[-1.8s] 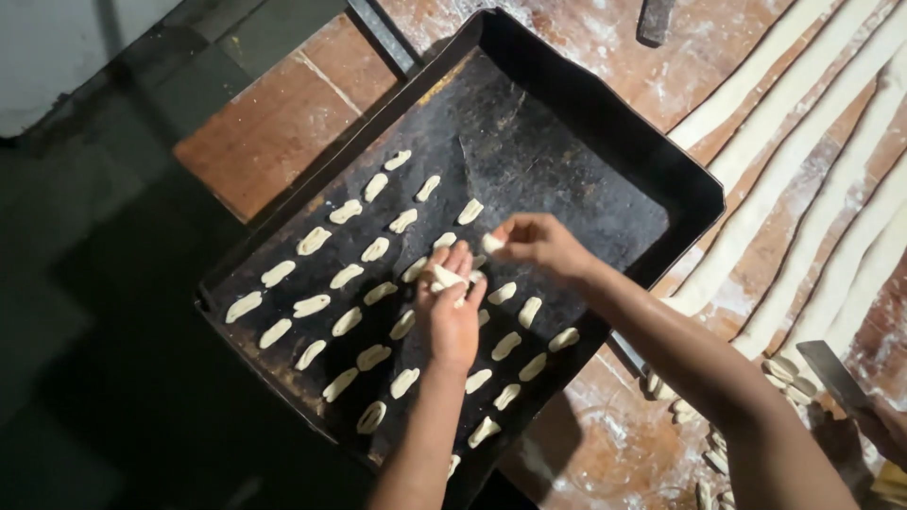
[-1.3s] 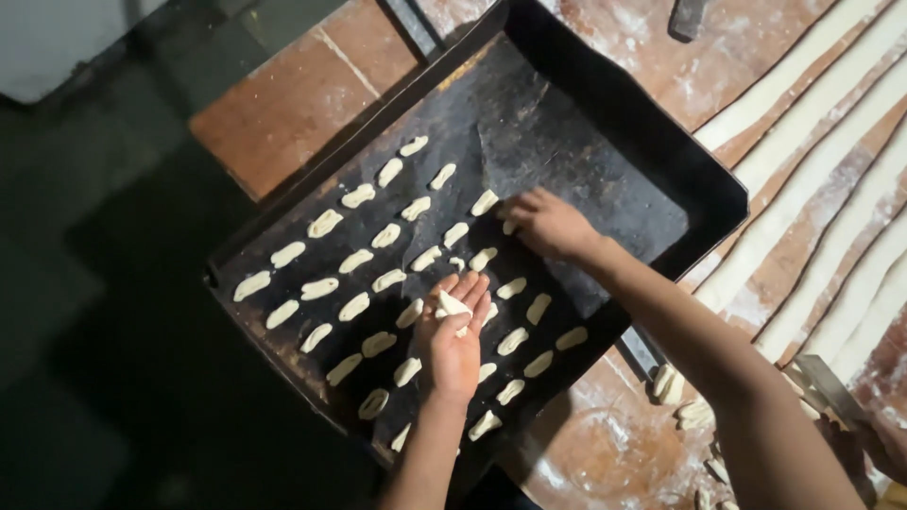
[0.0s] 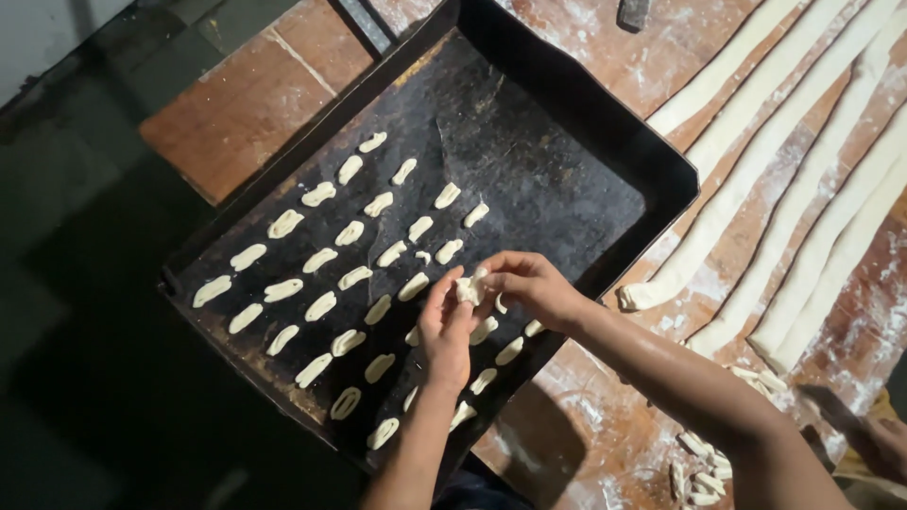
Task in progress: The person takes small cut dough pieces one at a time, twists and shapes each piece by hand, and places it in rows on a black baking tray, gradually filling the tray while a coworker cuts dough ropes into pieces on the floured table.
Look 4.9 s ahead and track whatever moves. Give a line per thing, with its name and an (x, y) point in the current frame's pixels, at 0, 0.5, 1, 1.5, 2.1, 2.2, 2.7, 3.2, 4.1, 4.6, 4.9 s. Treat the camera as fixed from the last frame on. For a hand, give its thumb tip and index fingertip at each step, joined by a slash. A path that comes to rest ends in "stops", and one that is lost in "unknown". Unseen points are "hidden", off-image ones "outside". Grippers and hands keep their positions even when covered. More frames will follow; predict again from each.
black baking tray: (432, 227) (432, 227) (432, 227) (432, 227) (432, 227) (432, 227) (432, 227) (432, 227) (432, 227) (432, 227) (418, 255)
handful of cut dough pieces: (468, 289) (437, 298) (436, 310) (476, 301) (468, 311) (475, 316) hidden hidden hidden hidden hidden
small dough piece: (482, 275) (510, 238) (511, 240) (511, 242) (511, 242) (511, 242) (511, 242) (511, 242) (508, 232) (488, 261) (488, 261)
small dough piece: hidden hidden hidden (482, 297) (526, 268) (532, 264) (526, 270) (520, 277) stops
small dough piece: hidden hidden hidden hidden hidden hidden (556, 268) (549, 290) (543, 309) (540, 319) (540, 319)
left hand: (470, 302)/(463, 272) (444, 304)/(433, 281) (447, 309)/(430, 279) (487, 311)/(464, 257) (477, 314)/(475, 270) (478, 317)/(476, 273) (535, 284)/(535, 229) (496, 253)/(494, 222) (508, 245)/(503, 225) (268, 363)/(222, 359) (268, 363)/(246, 347)
right hand: (490, 280)/(481, 275) (514, 247)/(506, 236) (505, 243)/(491, 234) (498, 306)/(484, 287) (540, 270)/(532, 257) (542, 273)/(531, 257) (544, 288)/(534, 269) (545, 291)/(547, 282) (562, 282)/(552, 268) (581, 294)/(579, 287) (527, 325)/(528, 321)

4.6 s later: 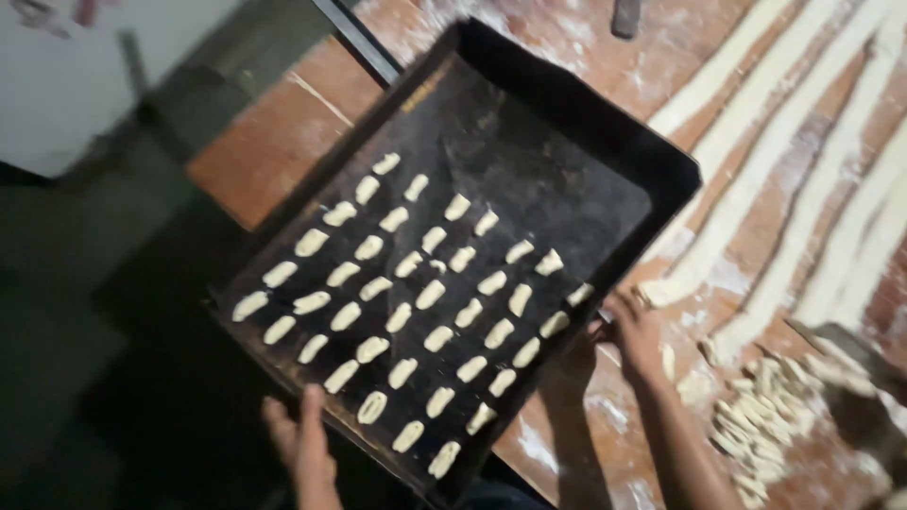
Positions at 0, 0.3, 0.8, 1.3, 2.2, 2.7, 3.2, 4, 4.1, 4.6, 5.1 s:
black baking tray: (453, 262) (449, 273) (452, 234) (472, 259) (427, 259) stops
clump of cut dough pieces: (666, 363) (666, 363) (666, 363) (727, 389) (539, 388) (543, 360) (537, 341) (516, 347) (512, 344) (522, 325) (523, 298)
left hand: (317, 386)/(276, 386) (316, 390)/(295, 376) (303, 280)/(295, 272) (382, 273)/(387, 269) (555, 403)/(552, 378) (556, 374)/(551, 355) (548, 344)/(540, 323) (519, 346)/(512, 325) (519, 348)/(511, 326) (533, 331)/(524, 302) (532, 306)/(509, 275)
right hand: (612, 301)/(609, 294) (562, 338)/(562, 333) (573, 359)/(580, 340) (719, 397)/(737, 379) (567, 402)/(557, 377) (575, 352)/(562, 344) (572, 345)/(561, 326) (586, 322)/(584, 313) (589, 323)/(584, 313) (581, 323)/(563, 301) (573, 297)/(563, 279)

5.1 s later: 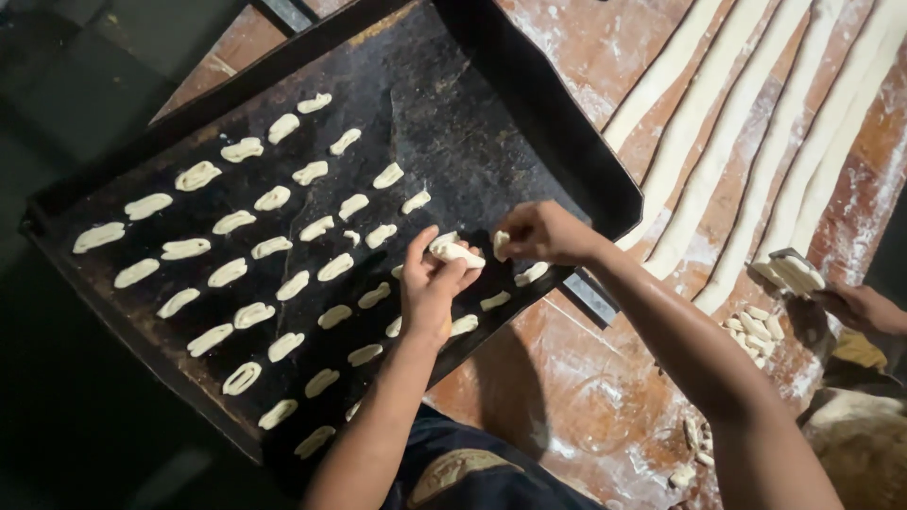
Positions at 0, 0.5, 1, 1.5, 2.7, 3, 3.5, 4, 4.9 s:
clump of cut dough pieces: (455, 252) (451, 263) (463, 257) (413, 244) hidden hidden hidden hidden hidden
small dough piece: hidden hidden hidden hidden (435, 208) (447, 180) stops
left hand: (464, 261)/(440, 227) (461, 271)/(445, 238) (471, 266)/(454, 233) (433, 247)/(421, 218) (434, 240)/(417, 182) (394, 218)/(370, 165) (511, 263)/(512, 216) (609, 357)/(626, 327) (424, 270)/(409, 220)
right hand: (507, 252)/(497, 232) (509, 246)/(496, 233) (497, 264)/(484, 234) (485, 221)/(475, 215) (447, 217)/(444, 196) (457, 184)/(452, 172) (633, 306)/(641, 285) (660, 370)/(684, 364) (452, 242)/(440, 240)

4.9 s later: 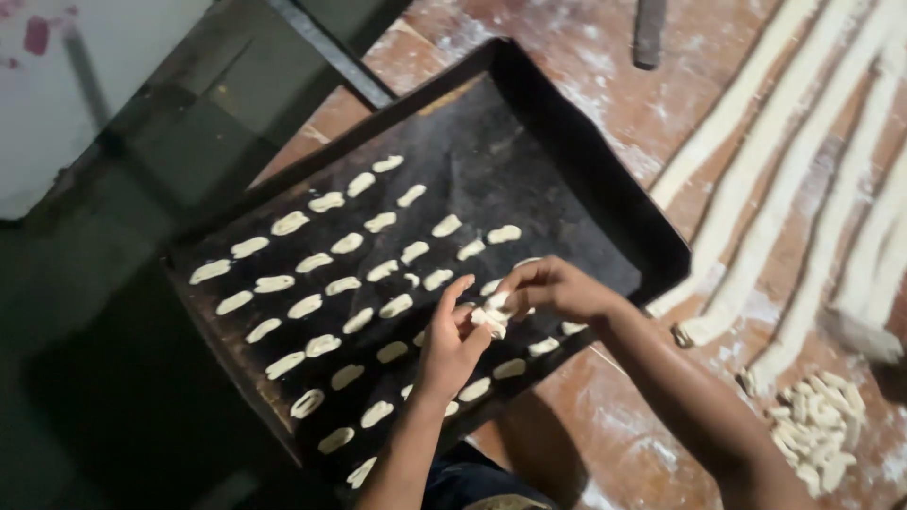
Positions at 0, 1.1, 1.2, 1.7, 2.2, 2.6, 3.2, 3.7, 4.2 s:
black baking tray: (425, 276) (425, 276) (425, 276) (425, 276) (430, 281) (452, 279) (448, 269) (439, 272) (411, 266)
small bunch of dough pieces: (492, 316) (432, 298) (432, 298) (427, 294) (234, 370) hidden hidden hidden (223, 353)
small dough piece: (497, 300) (471, 221) (473, 220) (481, 215) (489, 210) stops
left hand: (487, 326)/(473, 279) (435, 306)/(424, 271) (435, 307)/(424, 271) (435, 300)/(420, 269) (280, 344)/(270, 335) (277, 356)/(269, 358) (255, 345)/(251, 337) (246, 339)/(242, 335) (247, 338)/(213, 327)
right hand: (513, 300)/(502, 297) (476, 236)/(461, 217) (471, 237)/(454, 218) (464, 261)/(449, 239) (621, 314)/(621, 284) (710, 266)/(719, 235) (705, 281)/(718, 240) (688, 283)/(700, 246) (657, 265)/(666, 247)

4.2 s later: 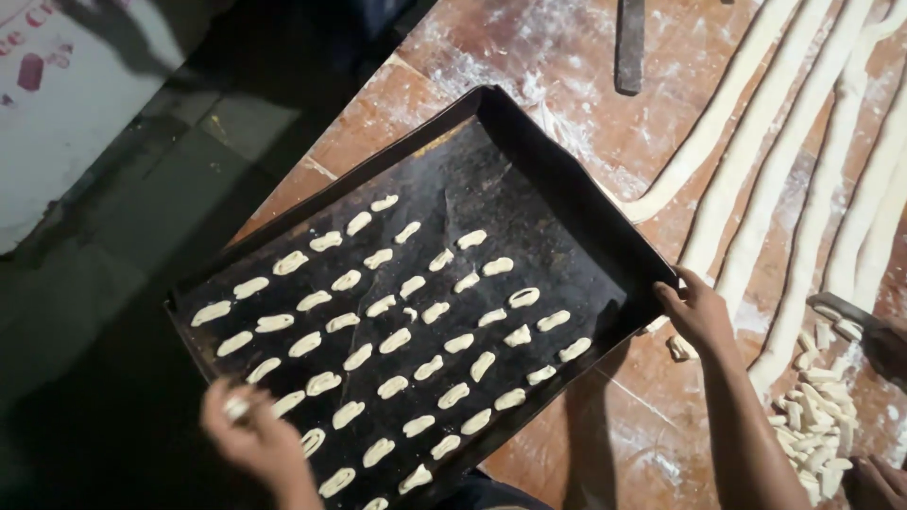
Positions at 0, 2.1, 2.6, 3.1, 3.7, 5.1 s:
black baking tray: (418, 305) (471, 281) (411, 301) stops
handful of cut dough pieces: hidden hidden hidden (855, 493) (804, 487) (398, 303)
right hand: (659, 290)/(665, 271) (628, 318)/(666, 301) (651, 358)/(671, 337) outside/(858, 484) (808, 505)/(807, 468) (415, 197)/(406, 185)

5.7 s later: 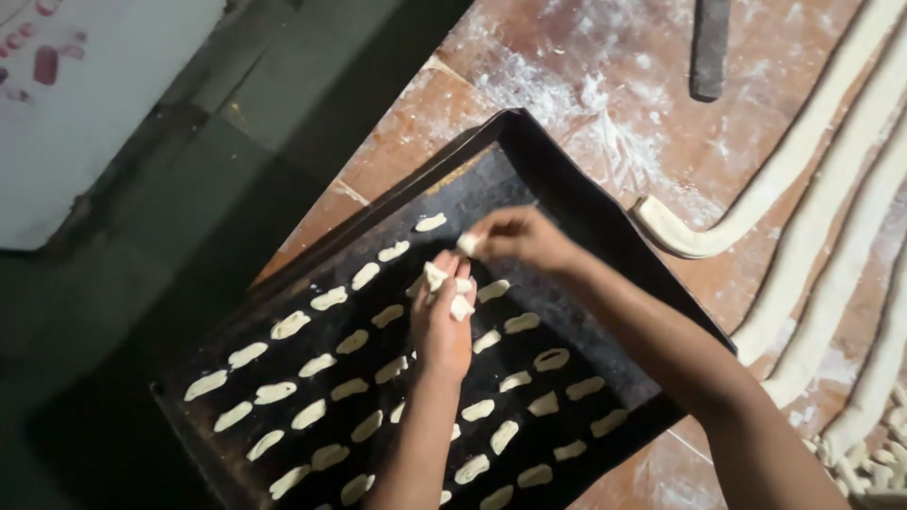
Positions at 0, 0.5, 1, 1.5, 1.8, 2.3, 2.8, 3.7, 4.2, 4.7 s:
handful of cut dough pieces: (449, 289) (453, 265) (476, 261) (482, 246) (488, 262) (487, 259) (478, 334) (508, 258) hidden hidden
small dough piece: (468, 244) (473, 185) (470, 193) stops
small dough piece: hidden hidden (508, 169) (515, 213) (505, 165) (507, 165) stops
small dough piece: hidden hidden hidden hidden hidden hidden (505, 240) (498, 228) (493, 222) (493, 222)
small dough piece: hidden hidden hidden hidden hidden hidden hidden (524, 243) (533, 196) (533, 196)
small dough piece: hidden hidden hidden hidden hidden hidden hidden hidden (489, 299) (532, 262)
left hand: (450, 281)/(445, 253) (468, 269)/(454, 236) (487, 249)/(477, 215) (493, 225)/(489, 213) (480, 244)/(475, 227) (494, 256)/(484, 229) (491, 321)/(471, 284) (523, 271)/(502, 207) (495, 307)/(490, 259) (464, 326)/(431, 277)
right hand: (482, 249)/(471, 239) (483, 201)/(482, 178) (513, 178)/(507, 172) (523, 209)/(511, 201) (518, 167)/(506, 156) (519, 174)/(507, 153) (511, 252)/(501, 240) (528, 253)/(520, 240) (513, 314)/(505, 293) (554, 288)/(530, 269)

